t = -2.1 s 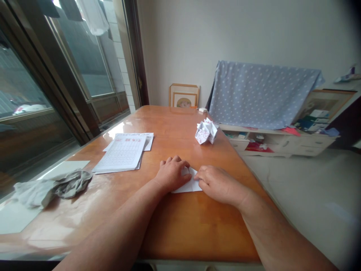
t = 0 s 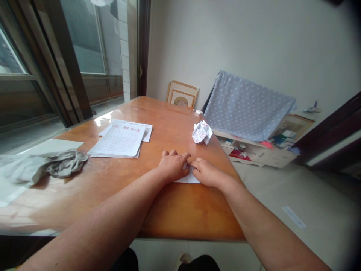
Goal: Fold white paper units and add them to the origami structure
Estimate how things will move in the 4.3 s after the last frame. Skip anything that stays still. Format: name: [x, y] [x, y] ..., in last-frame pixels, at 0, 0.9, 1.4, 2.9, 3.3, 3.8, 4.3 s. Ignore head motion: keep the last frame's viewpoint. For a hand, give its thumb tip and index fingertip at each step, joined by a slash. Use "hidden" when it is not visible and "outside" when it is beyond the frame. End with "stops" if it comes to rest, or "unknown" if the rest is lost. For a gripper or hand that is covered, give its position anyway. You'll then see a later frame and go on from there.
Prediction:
left hand: [188, 169]/[191, 157] [188, 170]/[192, 166] [188, 169]/[193, 163] [179, 158]/[177, 142] [181, 161]/[181, 148] [184, 170]/[196, 172] [182, 173]/[193, 175]
right hand: [194, 170]/[188, 169] [211, 182]/[203, 185] unknown

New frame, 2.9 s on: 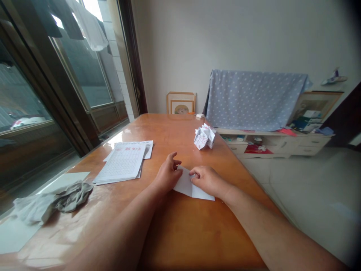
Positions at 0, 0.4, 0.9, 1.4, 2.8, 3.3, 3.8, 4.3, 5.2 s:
folded white paper: [189, 186] [189, 186] [196, 189] [196, 190] [195, 191] [195, 191] [194, 192] [195, 191] [189, 189]
left hand: [180, 171]/[176, 154] [182, 175]/[181, 159] [185, 185]/[199, 184] [184, 188]/[197, 189] [189, 190]/[199, 187] [180, 189]/[192, 192] [180, 184]/[189, 184] [186, 179]/[191, 176] [172, 183]/[180, 186]
right hand: [194, 180]/[189, 177] [195, 180]/[191, 178] [197, 176]/[195, 175] [196, 176]/[194, 174] [195, 176]/[192, 181] [194, 178]/[194, 183] [189, 181]/[194, 185] [190, 179]/[192, 181] [190, 181]/[194, 183]

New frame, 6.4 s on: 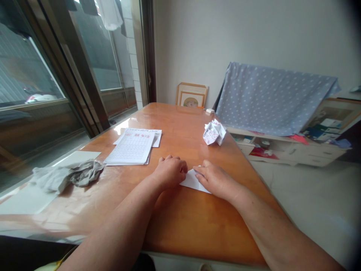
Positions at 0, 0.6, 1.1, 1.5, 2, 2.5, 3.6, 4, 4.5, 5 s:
folded white paper: [192, 181] [198, 182] [200, 181] [198, 181] [198, 180] [198, 180] [200, 178] [202, 175] [207, 177] [205, 165]
left hand: [181, 173]/[185, 174] [183, 172]/[188, 173] [187, 171]/[195, 169] [186, 171]/[189, 174] [182, 171]/[182, 178] [183, 169]/[182, 172] [195, 174]/[193, 168] [203, 163]/[198, 164] [209, 161]/[203, 165] [209, 153]/[200, 160]
right hand: [197, 176]/[195, 177] [201, 171]/[194, 170] [203, 171]/[194, 171] [203, 172]/[198, 175] [203, 172]/[202, 176] [203, 172]/[197, 173] [204, 167]/[203, 157] [208, 164]/[205, 151] [207, 158]/[207, 162] [211, 154]/[208, 159]

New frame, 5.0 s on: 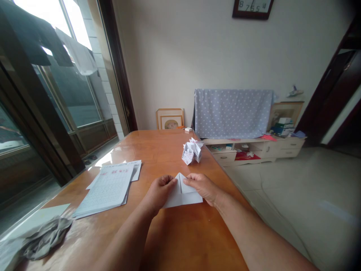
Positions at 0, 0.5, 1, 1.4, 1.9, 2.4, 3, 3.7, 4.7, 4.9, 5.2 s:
folded white paper: [181, 192] [181, 191] [178, 194] [178, 196] [179, 203] [180, 200] [185, 201] stops
left hand: [181, 180]/[176, 188] [180, 181]/[176, 186] [179, 182]/[179, 183] [183, 183]/[181, 188] [180, 180]/[175, 190] [177, 188]/[174, 182] [175, 198]/[184, 197] [182, 209]/[188, 201] [180, 206]/[188, 200] [179, 201]/[185, 202] [176, 199]/[183, 195]
right hand: [184, 180]/[185, 184] [185, 177]/[185, 183] [185, 182]/[183, 182] [180, 195]/[180, 195] [181, 202]/[181, 201] [184, 194]/[182, 188] [193, 203]/[185, 186] [197, 212]/[187, 195] [196, 203]/[190, 198] [193, 197]/[193, 200] [193, 196]/[193, 197]

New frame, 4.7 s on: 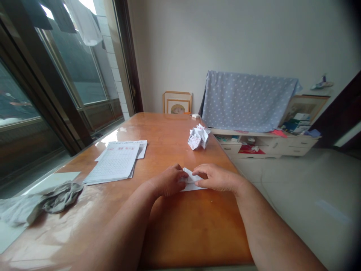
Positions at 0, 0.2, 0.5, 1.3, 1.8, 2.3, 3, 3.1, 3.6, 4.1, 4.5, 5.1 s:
folded white paper: [191, 181] [191, 181] [190, 182] [191, 181] [193, 181] [192, 182] [188, 183] [186, 182] [182, 183] [183, 184] [182, 185] [184, 183]
left hand: [183, 185]/[191, 181] [183, 180]/[189, 182] [180, 179]/[187, 176] [183, 181]/[185, 182] [184, 180]/[185, 181] [184, 180]/[185, 180] [180, 181]/[184, 181] [178, 181]/[182, 181] [169, 183]/[177, 179] [166, 184]/[175, 180] [166, 185]/[173, 180] [169, 184]/[174, 179]
right hand: [200, 184]/[194, 179] [197, 179]/[196, 181] [197, 178]/[196, 179] [199, 178]/[198, 175] [198, 169]/[197, 169] [197, 174]/[196, 176] [192, 178]/[189, 176] [191, 179]/[190, 175] [184, 183]/[189, 176] [174, 185]/[185, 176] [169, 186]/[182, 177] [185, 185]/[190, 179]

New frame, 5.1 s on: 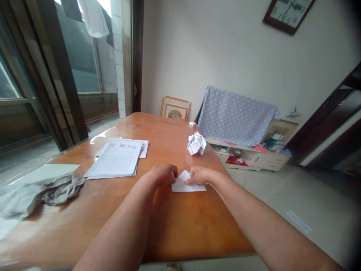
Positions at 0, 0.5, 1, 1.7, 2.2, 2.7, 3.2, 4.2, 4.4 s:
folded white paper: [186, 184] [188, 182] [188, 183] [197, 168] [202, 168] [193, 176] [194, 182] [200, 180] [199, 180]
left hand: [173, 184]/[177, 179] [171, 183]/[176, 178] [175, 180]/[177, 177] [191, 170]/[187, 169] [195, 173]/[192, 171] [188, 164]/[188, 163] [187, 189]/[188, 185] [189, 181]/[196, 187] [189, 184]/[197, 188]
right hand: [186, 186]/[191, 181] [203, 184]/[209, 183] [202, 181]/[203, 179] [218, 157]/[210, 160] [202, 165]/[200, 161] [202, 180]/[199, 179] [202, 190]/[198, 187] [206, 182]/[208, 185] [206, 182]/[208, 185]

